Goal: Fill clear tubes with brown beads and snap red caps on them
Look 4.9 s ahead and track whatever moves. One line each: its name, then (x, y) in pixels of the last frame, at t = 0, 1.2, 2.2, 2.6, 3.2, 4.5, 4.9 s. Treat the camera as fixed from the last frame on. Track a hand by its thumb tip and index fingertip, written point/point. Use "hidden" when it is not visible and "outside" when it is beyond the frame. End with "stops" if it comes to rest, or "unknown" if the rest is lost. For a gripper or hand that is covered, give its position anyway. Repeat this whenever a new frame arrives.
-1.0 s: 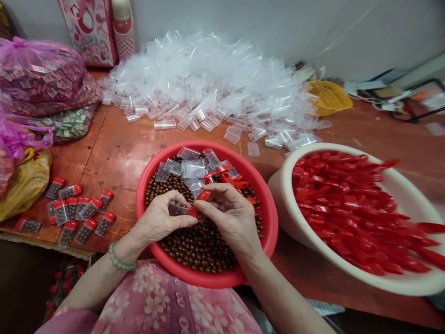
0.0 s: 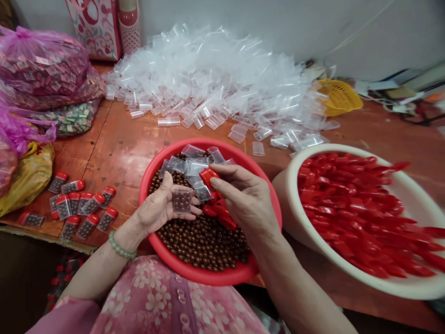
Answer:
clear tube with brown beads: (181, 200) (187, 205) (186, 208) (181, 207) (172, 214) (76, 213) (76, 213)
red cap: (209, 177) (188, 196) (184, 196) (184, 192) (172, 204) (74, 202) (74, 202)
left hand: (171, 170)/(197, 194) (191, 212)/(195, 207) (196, 207)/(203, 203) (174, 175)/(192, 196) unknown
right hand: (209, 180)/(209, 169) (192, 199)/(185, 195) (177, 213)/(175, 188) (172, 213)/(174, 182) (164, 224)/(157, 200) (186, 182)/(191, 180) (199, 190)/(190, 178)

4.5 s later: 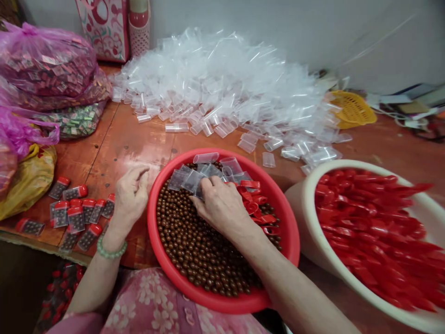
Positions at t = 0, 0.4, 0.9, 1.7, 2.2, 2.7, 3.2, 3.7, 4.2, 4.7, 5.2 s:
clear tube with brown beads: hidden (205, 200) (205, 217) (196, 228) (196, 230) (196, 232) (196, 234) (202, 229) (195, 230) (191, 221) (192, 218)
left hand: (149, 176)/(153, 170) (173, 204)/(176, 186) (181, 208)/(200, 194) (179, 206)/(188, 200) (183, 220)/(179, 198) (217, 282)/(179, 218) (206, 258)/(185, 211) (202, 238)/(207, 217) (203, 239)/(215, 225) (202, 234)/(208, 216) (204, 233)/(206, 210)
right hand: (195, 194)/(200, 191) (212, 205)/(201, 191) (215, 222)/(203, 207) (205, 236)/(189, 225) (197, 232)/(193, 233) (198, 244)/(174, 241) (197, 247)/(183, 230) (200, 240)/(190, 221) (206, 241)/(200, 229) (209, 240)/(200, 217) (231, 220)/(228, 206)

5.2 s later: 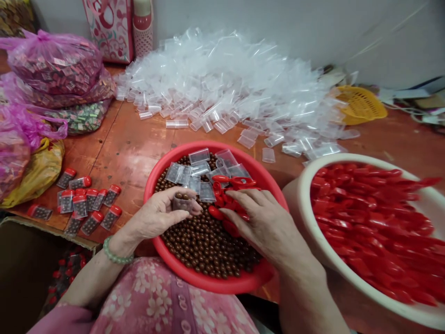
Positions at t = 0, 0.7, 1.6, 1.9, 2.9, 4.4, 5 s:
clear tube with brown beads: (183, 201) (188, 199) (181, 202) (181, 197) (185, 199) (196, 215) (191, 211)
red cap: hidden hidden hidden hidden (229, 194) (219, 207) (209, 214)
left hand: (193, 213)/(196, 194) (198, 217)/(204, 203) (192, 207)/(194, 199) (193, 207)/(196, 201) (199, 211)/(197, 193) (215, 225)/(214, 217) (209, 215)/(208, 214)
right hand: (222, 207)/(221, 194) (233, 205)/(228, 202) (228, 200)/(229, 199) (225, 198)/(224, 192) (235, 198)/(233, 188) (222, 211)/(216, 197) (211, 217)/(207, 211)

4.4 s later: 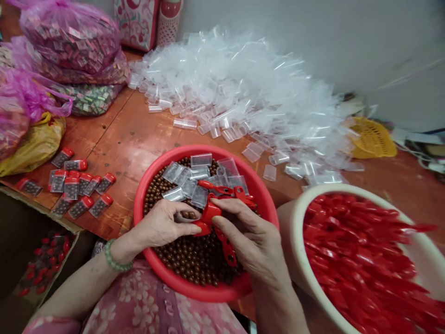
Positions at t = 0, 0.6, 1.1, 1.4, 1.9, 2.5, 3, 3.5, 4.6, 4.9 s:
clear tube with brown beads: (186, 217) (182, 213) (181, 208) (182, 210) (173, 201) (176, 208) (182, 209) (180, 209) (179, 212) (179, 214)
red cap: (211, 213) (199, 218) (206, 214) (198, 217) (240, 209) (220, 209) (212, 206) (194, 220) (196, 205) (211, 201)
left hand: (203, 230)/(204, 222) (199, 219)/(199, 218) (196, 213)/(196, 212) (199, 217)/(193, 223) (196, 210)/(185, 215) (200, 217)/(196, 219) (203, 234)/(201, 217) (191, 228)/(202, 217) (197, 228)/(189, 227) (196, 229)/(192, 225)
right hand: (214, 217)/(210, 203) (200, 222)/(198, 215) (207, 215)/(206, 209) (199, 220)/(197, 212) (231, 215)/(234, 203) (205, 211)/(211, 211) (202, 205)/(207, 191) (193, 229)/(188, 197) (196, 206)/(189, 200) (210, 202)/(206, 193)

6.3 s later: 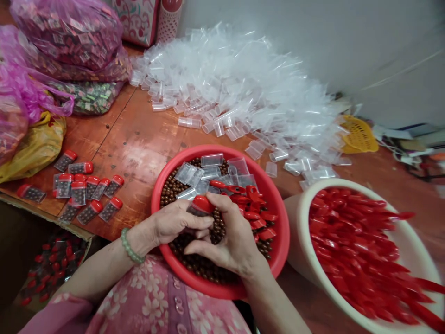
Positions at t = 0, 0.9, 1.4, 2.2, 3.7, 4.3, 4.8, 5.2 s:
clear tube with brown beads: (197, 214) (195, 212) (198, 211) (199, 211) (70, 158) stops
red cap: (202, 204) (200, 202) (203, 196) (204, 196) (76, 150) stops
clear tube with brown beads: hidden hidden hidden hidden (201, 192) (207, 202) (198, 203) (204, 206)
left hand: (223, 225)/(203, 230) (217, 219)/(205, 228) (203, 181)/(215, 212) (201, 178)/(217, 211) (194, 200)/(190, 196) (206, 213)/(207, 197) (206, 207)/(211, 200) (214, 210)/(209, 189)
right hand: (185, 241)/(204, 198) (181, 227)/(200, 192) (186, 219)/(206, 183) (187, 219)/(205, 187) (204, 201)/(202, 197) (212, 211)/(208, 193) (201, 216)/(198, 189) (204, 215)/(201, 196)

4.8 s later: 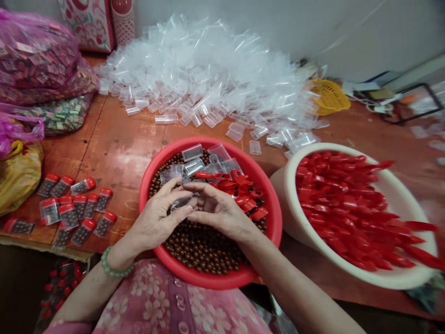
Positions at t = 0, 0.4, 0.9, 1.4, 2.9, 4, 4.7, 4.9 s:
clear tube with brown beads: (182, 203) (189, 205) (183, 203) (186, 208) (193, 211) (191, 208) (185, 207) (183, 208)
red cap: hidden hidden hidden hidden hidden (223, 196) (197, 200) (198, 202)
left hand: (190, 205)/(195, 197) (198, 207)/(192, 185) (184, 210)/(177, 189) (180, 200)/(181, 185) (198, 218)/(204, 214) (205, 215)/(203, 209) (205, 213)/(201, 208) (202, 211)/(200, 204)
right hand: (186, 216)/(180, 189) (192, 213)/(184, 196) (184, 219)/(178, 221) (186, 219)/(176, 206) (199, 218)/(205, 219) (223, 202)/(225, 194) (201, 217)/(200, 185) (200, 222)/(197, 184)

